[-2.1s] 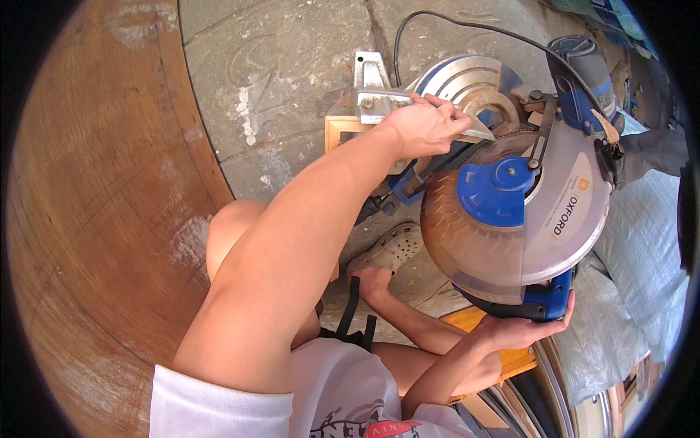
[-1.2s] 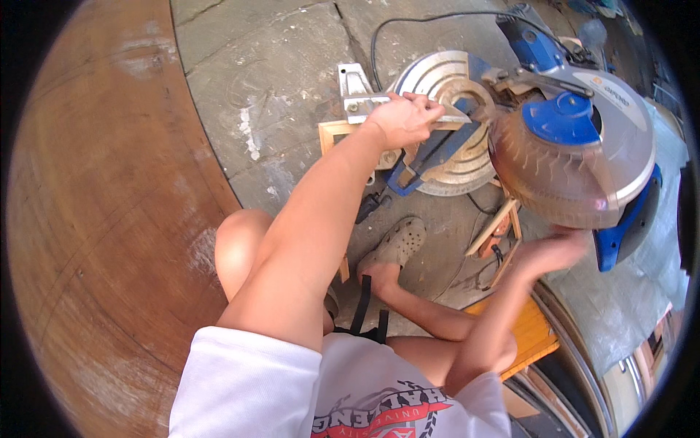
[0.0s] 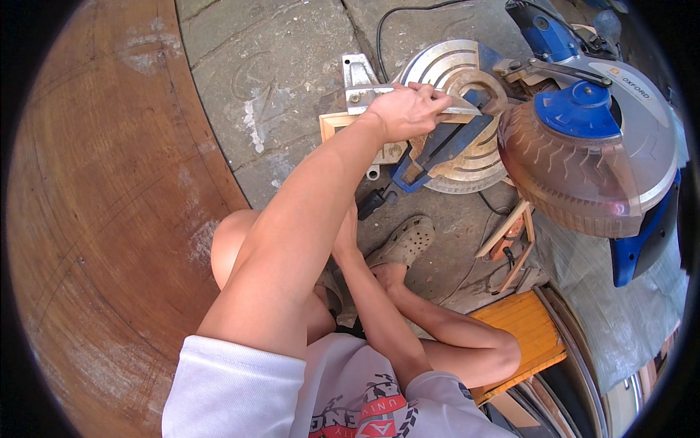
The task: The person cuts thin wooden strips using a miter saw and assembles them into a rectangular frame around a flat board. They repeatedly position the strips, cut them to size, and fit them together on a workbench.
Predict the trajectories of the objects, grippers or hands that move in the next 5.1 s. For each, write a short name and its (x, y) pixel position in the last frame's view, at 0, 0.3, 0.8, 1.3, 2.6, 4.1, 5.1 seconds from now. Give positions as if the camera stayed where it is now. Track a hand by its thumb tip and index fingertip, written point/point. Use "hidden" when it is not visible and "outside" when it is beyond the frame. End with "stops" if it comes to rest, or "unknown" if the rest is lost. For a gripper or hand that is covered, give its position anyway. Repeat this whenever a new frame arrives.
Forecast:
blue and silver miter saw head: (591, 148) (591, 148) (591, 148) (591, 148) (550, 175) (504, 178) (497, 175)
left hand: (421, 112)/(451, 112) (422, 115)/(450, 112) (425, 115)/(449, 111) (422, 114)/(446, 112) (421, 120)/(424, 110) (419, 120)/(416, 112) (422, 121)/(417, 112)
right hand: (324, 194)/(331, 182) (322, 195)/(331, 182) (329, 198)/(338, 182) (330, 198)/(338, 182) (647, 253)/(638, 219) (564, 294)/(568, 256) (554, 297)/(560, 258)

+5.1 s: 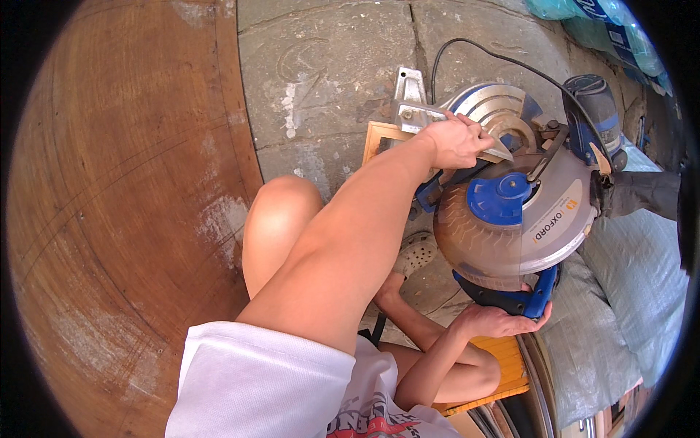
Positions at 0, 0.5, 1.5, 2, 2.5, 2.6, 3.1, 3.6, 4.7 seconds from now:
blue and silver miter saw head: (515, 219) (513, 217) (503, 215) (562, 220) (599, 191) stops
L-shaped wooden frame half: (374, 129) (375, 129) (378, 130) (374, 126) (371, 124) (370, 123) (329, 143) (164, 232) hidden
left hand: (456, 149)/(453, 140) (456, 147)/(455, 138) (459, 149)/(460, 138) (457, 149)/(468, 143) (458, 144)/(479, 145) (457, 145)/(478, 147) (411, 161)/(446, 150) (264, 286)/(177, 146) unknown
right hand: (540, 332)/(549, 300) (534, 330)/(544, 299) (514, 317)/(527, 292) (624, 306)/(623, 278) (491, 278)/(489, 277) (368, 240)/(394, 235) (325, 249)/(337, 242) (299, 314)/(308, 306) unknown

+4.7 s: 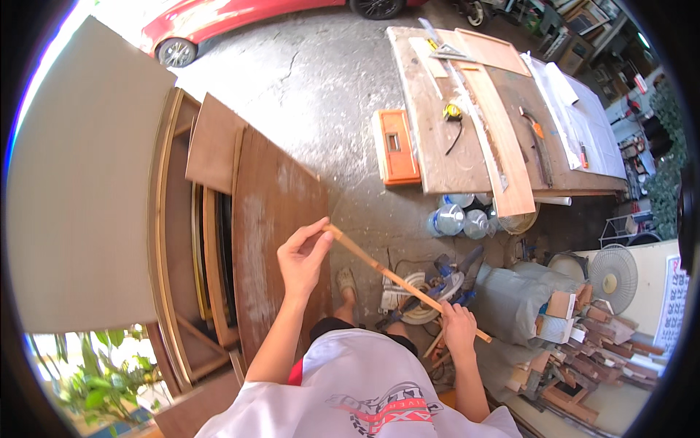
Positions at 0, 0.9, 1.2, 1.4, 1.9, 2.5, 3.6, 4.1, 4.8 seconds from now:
L-shaped wooden frame half: (337, 233) (330, 70) (328, 34) (318, 16) outside outside (495, 30) (500, 49) (506, 46)
L-shaped wooden frame half: (516, 53) (516, 53) (516, 53) (516, 53) (516, 53) (516, 53) (521, 88) (520, 95) (520, 95)
left hand: (330, 235)/(327, 222) (260, 50)/(262, 57) (281, 23)/(286, 29) outside outside outside (512, 35)/(510, 38) (510, 56)/(520, 62) (501, 40)/(510, 46)
right hand: (446, 314)/(445, 303) (402, 79)/(400, 75) (385, 36)/(384, 33) (371, 16)/(371, 13) outside (447, 12)/(452, 17) (492, 72)/(497, 76) (468, 40)/(473, 43) (493, 43)/(490, 48)

